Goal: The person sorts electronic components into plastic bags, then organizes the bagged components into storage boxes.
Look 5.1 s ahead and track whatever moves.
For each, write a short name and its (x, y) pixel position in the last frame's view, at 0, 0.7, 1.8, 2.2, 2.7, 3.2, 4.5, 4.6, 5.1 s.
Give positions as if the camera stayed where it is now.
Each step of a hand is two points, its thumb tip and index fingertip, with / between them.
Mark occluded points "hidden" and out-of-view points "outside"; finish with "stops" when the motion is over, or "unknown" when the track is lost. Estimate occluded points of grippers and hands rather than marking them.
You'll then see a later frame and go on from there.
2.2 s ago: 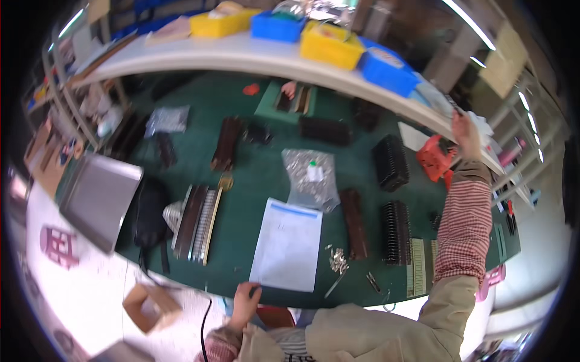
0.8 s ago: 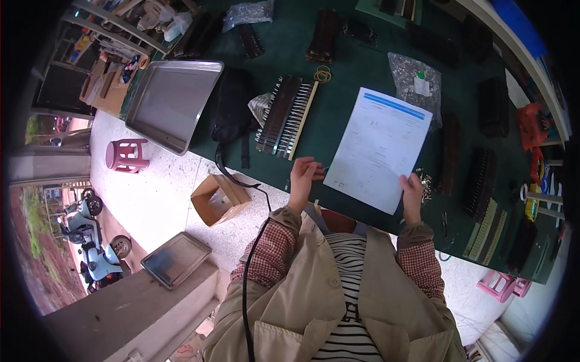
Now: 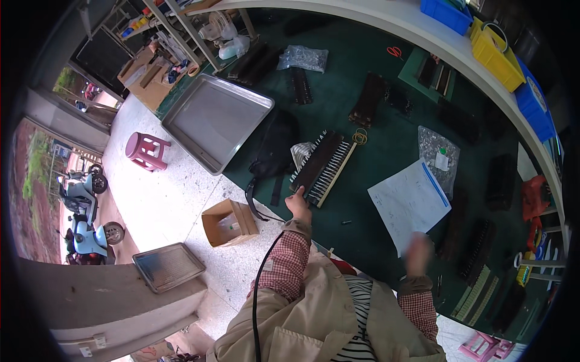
white printed paper sheet: (410, 205) (409, 206) (399, 208) (394, 205) (348, 170) (269, 114) (235, 120) (235, 120) (230, 115)
stack of dark strips with metal components: (324, 167) (324, 165) (243, 145) (192, 189) (177, 166) (190, 136) (211, 126) (211, 126) (216, 126)
left hand: (302, 185)/(301, 192) (314, 186)/(307, 181) (238, 178)/(232, 168) (200, 213)/(198, 206) (183, 184)/(182, 179) (197, 151)/(194, 149) (212, 140)/(209, 138) stops
right hand: (417, 233)/(415, 230) (416, 237)/(412, 233) (409, 235)/(406, 231) (406, 231)/(403, 226) (377, 195)/(373, 190) (303, 128)/(301, 128) (243, 127)/(244, 130) stops

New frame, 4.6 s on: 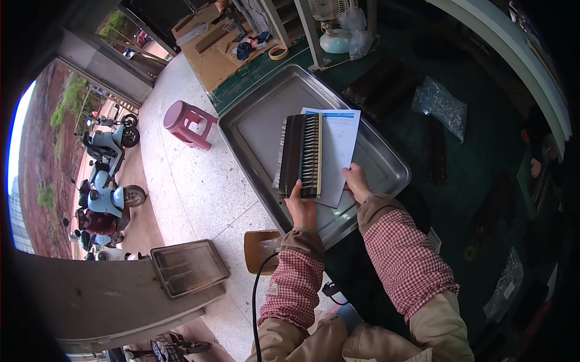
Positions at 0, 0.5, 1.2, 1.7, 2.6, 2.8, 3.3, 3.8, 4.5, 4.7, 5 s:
stack of dark strips with metal components: (300, 155) (306, 153) (303, 151) (315, 162) stops
small gray cap: (418, 335) (418, 335) (418, 335) (418, 335) (420, 323) (420, 320) (430, 324) (439, 327) stops
left hand: (299, 182)/(294, 174) (298, 180)/(298, 173) (290, 185)/(292, 182) (406, 283)/(416, 279) (411, 313)/(416, 309) (415, 315)/(417, 312) (436, 316)/(441, 313) (457, 335)/(462, 333) (459, 336)/(458, 339) (460, 340)/(458, 348) (463, 340)/(462, 349)
right hand: (342, 169)/(341, 171) (342, 173)/(341, 170) (376, 190)/(372, 183) (413, 340)/(397, 344) outside outside (434, 357)/(446, 356) (446, 346)/(460, 343) (458, 343)/(457, 345) (467, 348)/(464, 349) (462, 353)/(461, 353)

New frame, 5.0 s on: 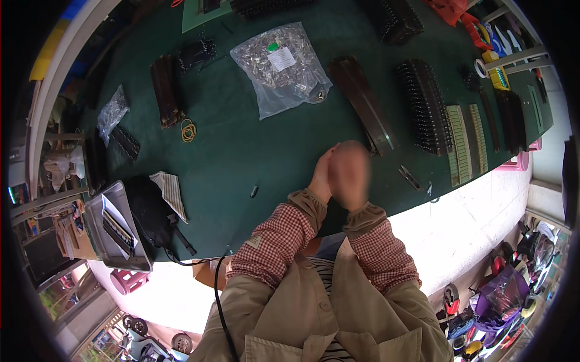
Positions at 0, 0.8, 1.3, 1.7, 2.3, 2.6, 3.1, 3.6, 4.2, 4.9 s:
handful of small metal components: (337, 167) (314, 175) (333, 171) (308, 165) (318, 166) (314, 170) (298, 171) (310, 173) (307, 159) (279, 153)
large clear labeled bag of components: (280, 68) (280, 68) (280, 68) (280, 68) (280, 68) (280, 68) (280, 68) (280, 68) (280, 68) (265, 85)
slim gray pen-like tool: (341, 183) (341, 183) (341, 183) (341, 183) (341, 183) (334, 187) (328, 190) (313, 202) stops
left hand: (337, 142)/(354, 146) (314, 157)/(323, 162) (331, 153)/(342, 158) (308, 148)/(314, 156) (317, 150)/(326, 156) (313, 153)/(319, 160) (295, 153)/(303, 160) (309, 155)/(318, 162) (306, 143)/(314, 148) (281, 134)/(288, 139)
right hand: (341, 157)/(344, 157) (354, 168)/(355, 161) (347, 162)/(347, 153) (346, 160)/(346, 149) (353, 159)/(354, 152) (347, 163)/(348, 155) (336, 177)/(339, 170) (347, 162)/(350, 156) (333, 105)/(336, 93) (305, 109)/(314, 113)

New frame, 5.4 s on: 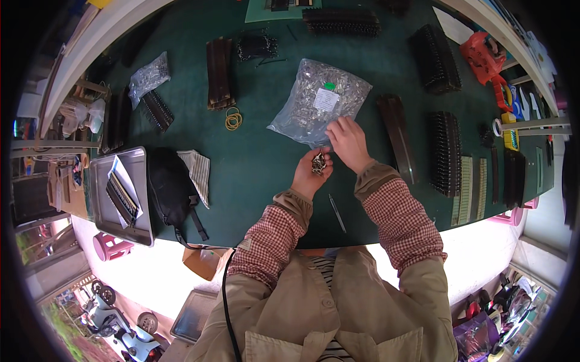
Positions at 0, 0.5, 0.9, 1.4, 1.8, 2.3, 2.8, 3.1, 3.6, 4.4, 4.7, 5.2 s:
large clear labeled bag of components: (322, 102) (323, 100) (324, 100) (341, 125) (336, 126) (324, 137) (332, 141) (323, 140) (327, 143) (300, 140) (294, 141) (291, 144)
left hand: (318, 149)/(326, 151) (323, 128)/(331, 124) (298, 133)/(306, 138) (318, 91)/(319, 109) (327, 98)/(328, 118) (314, 158)/(298, 116) (353, 132)/(351, 123) (344, 137)/(341, 127) (335, 142)/(336, 130) (318, 129)/(313, 120) (311, 137)/(304, 129) (326, 142)/(321, 126)
right hand: (333, 134)/(336, 132) (334, 125)/(341, 125) (336, 127)/(341, 124) (372, 107)/(368, 99) (351, 125)/(350, 114) (347, 129)/(345, 126) (344, 140)/(341, 119) (343, 135)/(328, 120) (340, 133)/(345, 139) (322, 125)/(310, 119) (297, 124)/(299, 116) (243, 130)/(242, 123)

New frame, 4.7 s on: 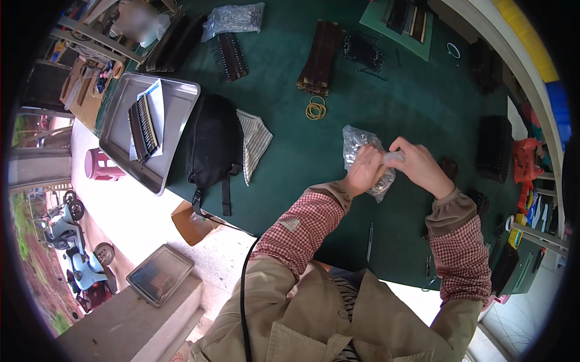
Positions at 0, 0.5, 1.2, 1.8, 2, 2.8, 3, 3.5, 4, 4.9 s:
large clear labeled bag of components: (369, 161) (354, 159) (358, 152) (363, 155) (360, 155) (364, 161) (369, 161) (372, 165) (370, 157) (373, 165)
yellow rubber band: (315, 110) (314, 110) (323, 114) (327, 119) (314, 115) (402, 127) (421, 161) (386, 156) (378, 161) (362, 172)
left hand: (384, 165)/(384, 156) (392, 175)/(394, 158) (391, 172)/(399, 158) (385, 163)/(394, 154) (380, 163)/(387, 156) (381, 163)/(383, 152) (382, 158)/(384, 149) (380, 153)/(382, 151) (376, 161)/(384, 150) (383, 146)/(385, 148)
right hand: (391, 152)/(394, 145) (316, 123)/(319, 115) (328, 112)/(331, 112) (337, 113)/(336, 111) (321, 110)/(321, 108) (412, 118)/(408, 108) (427, 149)/(424, 140) (399, 152)/(393, 138) (392, 176)/(387, 170) (357, 194)/(359, 194)

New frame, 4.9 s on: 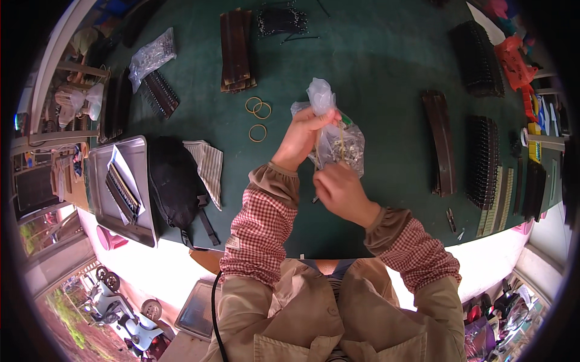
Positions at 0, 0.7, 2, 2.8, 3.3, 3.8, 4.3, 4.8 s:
yellow rubber band: (318, 154) (350, 129) (337, 134) (347, 149) (344, 139) (337, 141) (329, 144) (321, 132)
left hand: (333, 112)/(339, 112) (331, 126)/(334, 121) (341, 125)/(341, 122) (320, 110)/(332, 113) (317, 119)/(327, 117) (346, 143)/(338, 141) (331, 125)/(334, 123) (340, 117)/(341, 115)
right hand: (328, 179)/(328, 178) (365, 111)/(370, 117) (349, 159)/(346, 152) (358, 167)/(362, 170) (372, 139)/(374, 146) (344, 129)/(341, 121) (340, 166)/(339, 159) (309, 174)/(301, 164)

